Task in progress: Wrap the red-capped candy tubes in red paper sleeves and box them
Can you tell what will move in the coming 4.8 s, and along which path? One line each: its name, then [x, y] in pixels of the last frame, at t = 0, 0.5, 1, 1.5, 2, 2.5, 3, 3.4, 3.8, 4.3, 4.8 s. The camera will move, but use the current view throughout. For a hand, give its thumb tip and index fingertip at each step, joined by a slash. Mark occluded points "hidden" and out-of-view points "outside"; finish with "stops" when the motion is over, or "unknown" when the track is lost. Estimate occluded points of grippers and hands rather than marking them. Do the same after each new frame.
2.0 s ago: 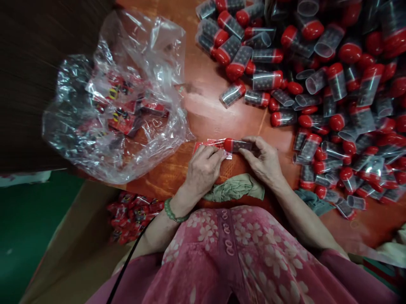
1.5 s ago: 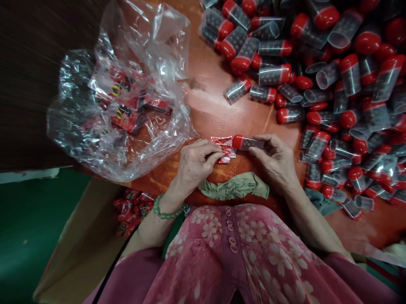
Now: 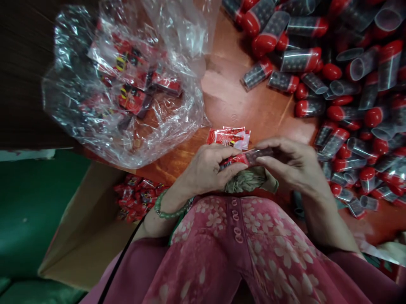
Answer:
red-capped candy tube: [254, 157] [250, 148] [242, 143] [241, 142] [237, 144] [231, 139] [230, 139] [231, 137] [228, 129] [230, 128] [229, 132]
red paper sleeve: [233, 161] [224, 142] [216, 124] [213, 124] [207, 124] [205, 118] [208, 122] [207, 120] [210, 109] [210, 112] [212, 117]
left hand: [247, 164]/[246, 161] [225, 153]/[234, 143] [235, 139]/[236, 143] [234, 134]/[240, 127] [226, 133]/[229, 132] [224, 127]/[229, 125] [226, 128]/[230, 123] [234, 121]/[236, 128] [219, 118]/[229, 126] [220, 122]/[227, 123] [229, 123]/[233, 123]
right hand: [258, 162]/[252, 153] [254, 149]/[253, 138] [249, 152]/[249, 139] [243, 151]/[245, 141] [238, 156]/[237, 143] [235, 150]/[237, 140] [235, 148]/[236, 140] [231, 147]/[232, 139] [232, 134]/[237, 127] [235, 138]/[237, 130] [232, 141]/[238, 134]

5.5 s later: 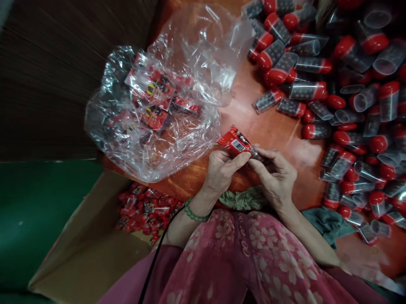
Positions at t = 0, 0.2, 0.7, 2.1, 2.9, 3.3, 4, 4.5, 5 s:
red-capped candy tube: [249, 150] [249, 152] [241, 162] hidden hidden hidden hidden hidden hidden
red paper sleeve: [235, 143] [236, 146] [231, 156] hidden hidden hidden hidden hidden hidden
red-capped candy tube: [317, 132] [317, 132] [317, 132] [317, 132] [316, 135] [316, 136] [284, 184] [274, 185] [266, 186]
red paper sleeve: hidden hidden hidden hidden [245, 155] [245, 158] [247, 181] [249, 182] [247, 186]
left hand: [251, 153]/[253, 153] [251, 157]/[253, 155] [249, 158]/[253, 160] [183, 208]/[179, 195] [253, 163]/[251, 162] [250, 160]/[251, 162] [261, 186]/[256, 181] [258, 188]/[251, 184] [253, 188]/[249, 188]
right hand: [250, 162]/[254, 154] [253, 163]/[259, 147] [246, 175]/[248, 162] [252, 168]/[244, 161] [315, 143]/[305, 127] [304, 139]/[299, 128] [277, 192]/[270, 179] [271, 192]/[262, 183] [264, 191]/[251, 187]

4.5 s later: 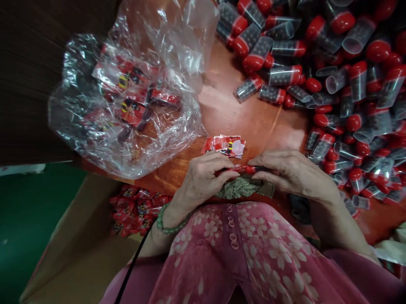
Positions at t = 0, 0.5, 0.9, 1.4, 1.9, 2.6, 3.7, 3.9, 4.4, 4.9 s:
red-capped candy tube: [257, 170] [249, 171] [261, 166] [248, 169] [247, 167] [259, 157] [250, 158] [246, 158] [251, 155] [253, 150]
red paper sleeve: [233, 170] [232, 174] [233, 170] [232, 173] [230, 172] [230, 153] [226, 140] [224, 140] [225, 138] [230, 142]
left hand: [242, 174]/[236, 171] [239, 175]/[235, 176] [240, 173]/[235, 170] [240, 177]/[237, 175] [241, 179]/[237, 182] [244, 164]/[244, 160] [242, 150]/[243, 149] [242, 151]/[243, 148] [240, 147]/[244, 143] [249, 150]/[249, 140]
right hand: [254, 176]/[247, 169] [248, 176]/[235, 174] [259, 174]/[248, 172] [248, 175]/[240, 178] [245, 175]/[235, 175] [247, 157]/[245, 154] [246, 165]/[241, 152] [241, 166]/[241, 153] [241, 165]/[242, 150] [243, 161]/[245, 155]

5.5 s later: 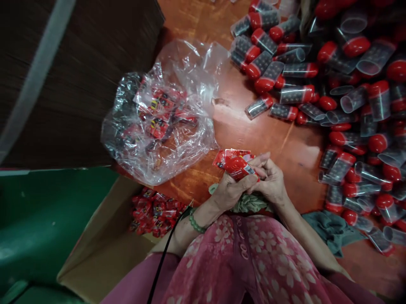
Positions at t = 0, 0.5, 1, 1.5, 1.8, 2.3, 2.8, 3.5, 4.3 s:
red-capped candy tube: [244, 171] [169, 221] hidden hidden hidden hidden hidden hidden hidden
red paper sleeve: [239, 167] [158, 222] hidden hidden hidden hidden hidden hidden hidden
red-capped candy tube: [340, 167] [340, 167] [340, 167] [340, 167] [343, 168] [319, 161] [278, 178] [268, 188] [263, 167]
red paper sleeve: hidden hidden hidden [241, 155] [244, 154] [246, 157] [248, 176] [252, 184] [243, 160]
left hand: [255, 176]/[261, 179] [200, 220]/[210, 209] [189, 212]/[189, 191] [235, 167]/[247, 161] [246, 164]/[250, 160] [247, 162]/[247, 165] [253, 178]/[250, 178] [254, 184]/[250, 187] [257, 171]/[259, 172]
right hand: [243, 189]/[252, 169] [238, 194]/[243, 181] [242, 171]/[238, 165] [260, 169]/[255, 164] [332, 164]/[343, 156] [305, 164]/[306, 157] [275, 186]/[265, 171] [268, 189]/[261, 186] [255, 171]/[253, 169]

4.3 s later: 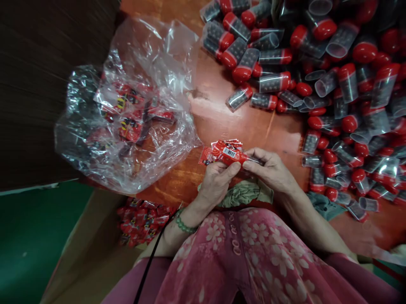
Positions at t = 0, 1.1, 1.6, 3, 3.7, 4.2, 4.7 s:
red-capped candy tube: [249, 159] [239, 161] [238, 156] [228, 155] [151, 221] hidden hidden
red paper sleeve: [227, 154] [217, 143] [216, 137] [221, 151] [143, 226] hidden hidden
left hand: [243, 164]/[246, 164] [230, 151]/[233, 148] [233, 153]/[234, 148] [233, 157]/[241, 150] [171, 219]/[173, 212] [219, 178]/[222, 161] [232, 156]/[236, 155]
right hand: [241, 164]/[239, 162] [242, 168]/[237, 160] [240, 163]/[235, 158] [231, 166]/[236, 164] [230, 177]/[229, 166] [239, 159]/[232, 158] [285, 166]/[281, 162]

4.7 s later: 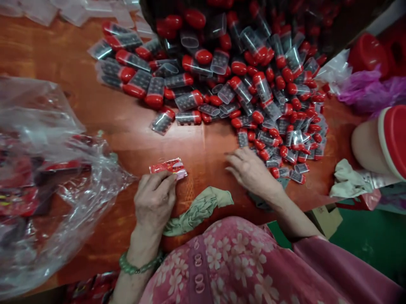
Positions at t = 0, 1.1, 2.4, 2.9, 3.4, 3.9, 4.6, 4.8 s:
red-capped candy tube: hidden [218, 173] [203, 184] [201, 185] [200, 190] [200, 194] [190, 187] [188, 186]
red paper sleeve: [170, 171] [187, 191] [185, 196] [185, 195] [185, 200] [189, 202] [159, 189] [154, 189]
left hand: [175, 179]/[180, 177] [195, 193]/[192, 192] [200, 194]/[201, 191] [198, 194]/[197, 193] [199, 202]/[196, 199] [201, 202]/[201, 196] [175, 190]/[178, 183] [171, 195]/[176, 187]
right hand: [227, 168]/[225, 165] [220, 175]/[227, 165] [206, 188]/[206, 184] [201, 189]/[205, 181] [200, 195]/[206, 183] [204, 197]/[209, 188] [190, 194]/[194, 186] [190, 193]/[194, 186]

